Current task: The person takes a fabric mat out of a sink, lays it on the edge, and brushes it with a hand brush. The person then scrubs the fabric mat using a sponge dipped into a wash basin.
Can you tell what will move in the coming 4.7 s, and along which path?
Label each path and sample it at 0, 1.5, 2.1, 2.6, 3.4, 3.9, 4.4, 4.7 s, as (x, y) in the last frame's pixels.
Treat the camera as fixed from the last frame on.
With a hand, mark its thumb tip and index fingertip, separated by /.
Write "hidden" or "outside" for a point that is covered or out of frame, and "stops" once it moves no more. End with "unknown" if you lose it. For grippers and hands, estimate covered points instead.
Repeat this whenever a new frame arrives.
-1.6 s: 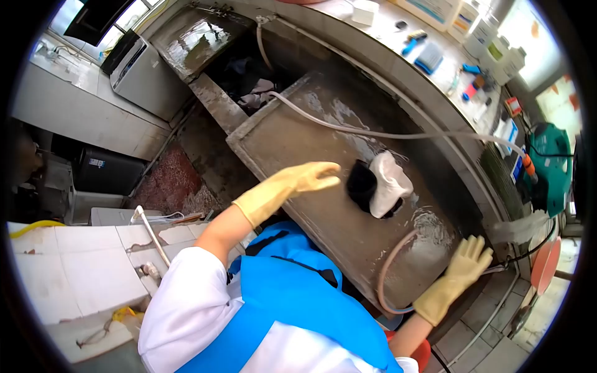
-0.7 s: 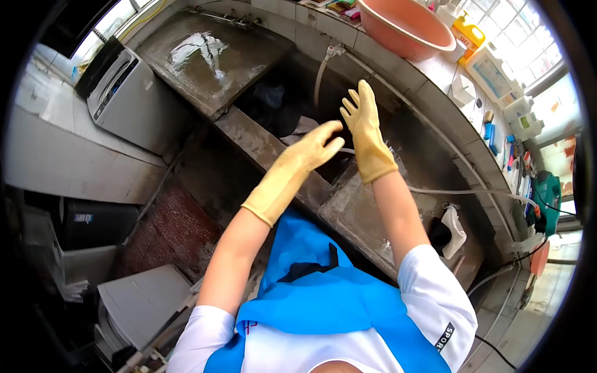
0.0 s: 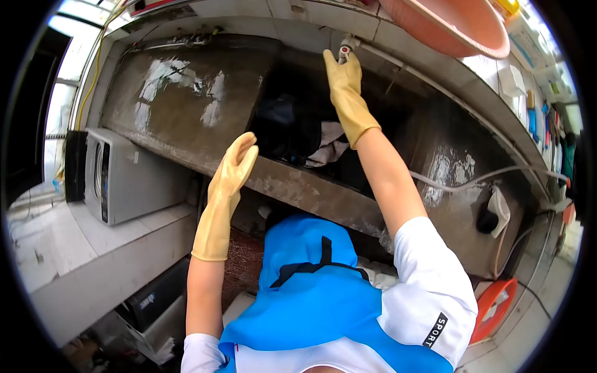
pink quilted fabric mat with black trim: (326, 145) (326, 145) (321, 151) (314, 131) (345, 138) (341, 130) (348, 137) (350, 129)
left hand: (254, 149)/(249, 137) (300, 159)/(303, 129) (308, 156)/(315, 139) (289, 106)/(283, 98) (294, 102)/(286, 92) (333, 161)/(339, 149) (291, 102)/(296, 98) (288, 120)/(288, 112)
right hand: (324, 51)/(343, 52) (347, 172)/(365, 164) (350, 192)/(360, 181) stops

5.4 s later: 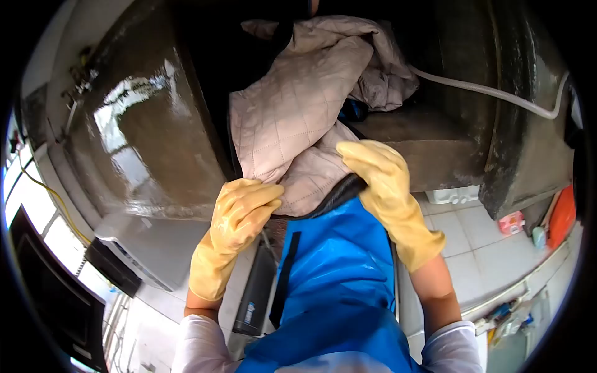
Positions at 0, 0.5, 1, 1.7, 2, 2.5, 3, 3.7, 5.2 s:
pink quilted fabric mat with black trim: (308, 107) (320, 127) (343, 123) (293, 142) (308, 158) (303, 162) (303, 155) (202, 138) (222, 109)
left hand: (273, 206)/(276, 203) (343, 226)/(352, 218) (319, 208)/(319, 187) (275, 166)/(243, 147) (260, 169)/(251, 158) (271, 202)/(266, 185) (295, 210)/(293, 181) (167, 130)/(203, 123) (195, 111)/(200, 103)
right hand: (352, 169)/(349, 160) (408, 197)/(415, 185) (427, 187)/(427, 178) (375, 258)/(370, 257) (358, 257)/(360, 258) (360, 255)/(357, 253) (365, 247)/(362, 241) (296, 238)/(286, 221) unknown

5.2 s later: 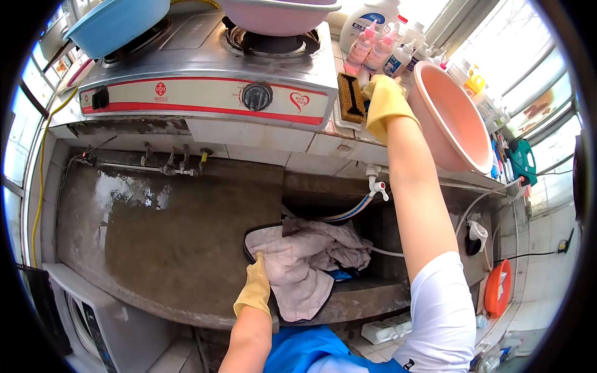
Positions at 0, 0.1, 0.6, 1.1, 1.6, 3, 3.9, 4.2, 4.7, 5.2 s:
blue and black hand brush with white bristles: (369, 96) (369, 97) (404, 117) (279, 271) (279, 281) (272, 241) (269, 261) (266, 257) (267, 287) (263, 270)
left hand: (263, 256)/(258, 252) (261, 257)/(258, 251) (257, 260)/(256, 249) (258, 257)/(259, 261) (257, 256)/(262, 260) (259, 259)/(257, 270) (261, 258)/(261, 266) (262, 261)/(264, 271) (258, 259)/(258, 266) (260, 262)/(257, 270)
right hand: (360, 90)/(377, 81) (362, 87)/(378, 80) (397, 124)/(402, 106) (282, 288)/(286, 264) (282, 300)/(283, 283) (271, 259)/(277, 241) (269, 281)/(278, 264) (267, 283)/(275, 265) (266, 302)/(270, 289) (271, 287)/(273, 271)

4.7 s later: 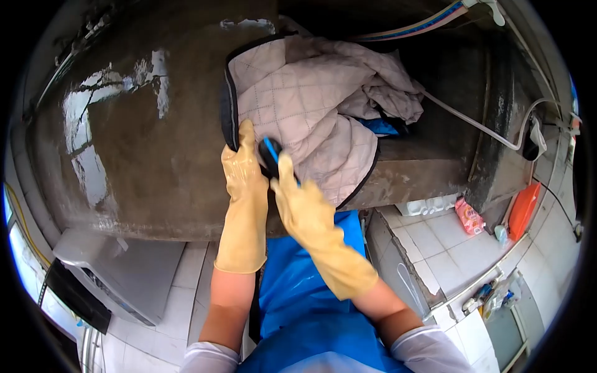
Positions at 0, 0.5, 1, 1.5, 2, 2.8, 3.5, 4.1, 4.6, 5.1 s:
pink quilted fabric mat with black trim: (315, 107) (312, 101) (321, 97) (291, 116) (305, 111) (260, 125) (231, 120) (212, 128) (220, 119) (224, 124)
blue and black hand brush with white bristles: (271, 157) (256, 132) (264, 76) (349, 83) (283, 171) (192, 252) (259, 32) (191, 4) outside outside
left hand: (240, 116)/(248, 125) (247, 119)/(249, 132) (243, 114)/(243, 124) (263, 147)/(226, 115) (213, 92)/(186, 82) unknown
right hand: (271, 187)/(275, 163) (272, 167)/(272, 135) (268, 108)/(278, 78) (340, 88)/(334, 93) (275, 183)/(295, 152) (200, 300)/(196, 242) (239, 81)/(258, 44) (202, 11)/outside (214, 8)/outside (240, 12)/outside

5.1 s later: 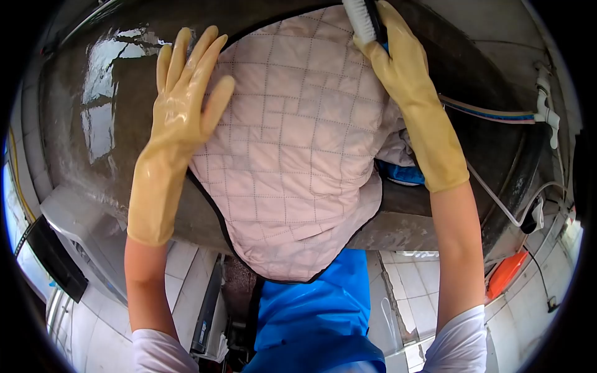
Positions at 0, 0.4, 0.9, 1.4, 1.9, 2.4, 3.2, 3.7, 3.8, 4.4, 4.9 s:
pink quilted fabric mat with black trim: (297, 149) (293, 149) (281, 153) (279, 156) (281, 155) (296, 151) (319, 141) (306, 136) (302, 140) (281, 163) (280, 162)
blue and black hand brush with white bristles: (364, 21) (380, 9) outside outside outside (405, 55) (427, 152) (403, 127) (406, 140) (273, 37) (249, 34)
left hand: (232, 83)/(226, 39) (243, 165)/(208, 94) (327, 193)/(326, 136) (302, 182)/(293, 135) (216, 163)/(177, 121) (240, 179)/(212, 133) (217, 134)/(190, 101) (205, 137)/(169, 107) (204, 136)/(173, 109) (223, 133)/(182, 103) (221, 133)/(182, 105)
right hand: (362, 40)/(366, 13) (359, 22)/outside (325, 20)/(322, 2) (324, 11)/outside (350, 11)/outside (403, 90)/(412, 53) (415, 159)/(426, 154) (391, 140)/(397, 128) (404, 152)/(411, 139) (282, 65)/(290, 40) (249, 63)/(271, 29)

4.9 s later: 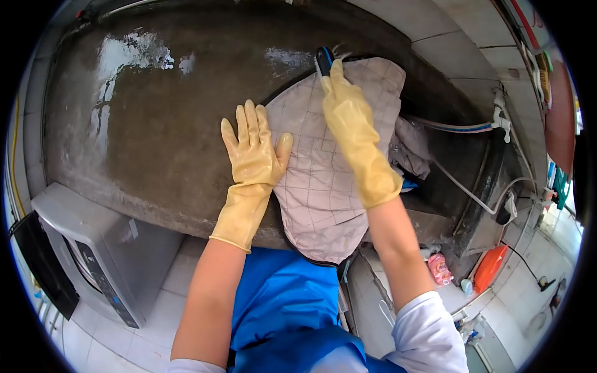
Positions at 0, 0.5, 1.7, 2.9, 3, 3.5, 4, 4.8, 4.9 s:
pink quilted fabric mat with black trim: (326, 163) (333, 154) (339, 146) (332, 154) (330, 156) (341, 153) (339, 147) (330, 145) (318, 157)
blue and black hand brush with white bristles: (324, 67) (371, 62) (375, 141) (368, 63) (315, 75) (378, 63) (338, 79) (261, 120) (324, 73)
left hand: (287, 136)/(259, 108) (285, 137)/(260, 107) (276, 138)/(258, 105) (279, 135)/(260, 108) (277, 134)/(258, 107) (278, 133)/(263, 104) (273, 134)/(261, 105) (269, 161)/(249, 124) (269, 165)/(247, 126)
right hand: (325, 88)/(336, 67) (368, 83)/(372, 77) (372, 146)/(375, 144) (354, 88)/(358, 71) (348, 97)/(355, 71) (377, 91)/(376, 76) (372, 156)/(380, 153) (283, 142)/(281, 113) (273, 152)/(272, 123)

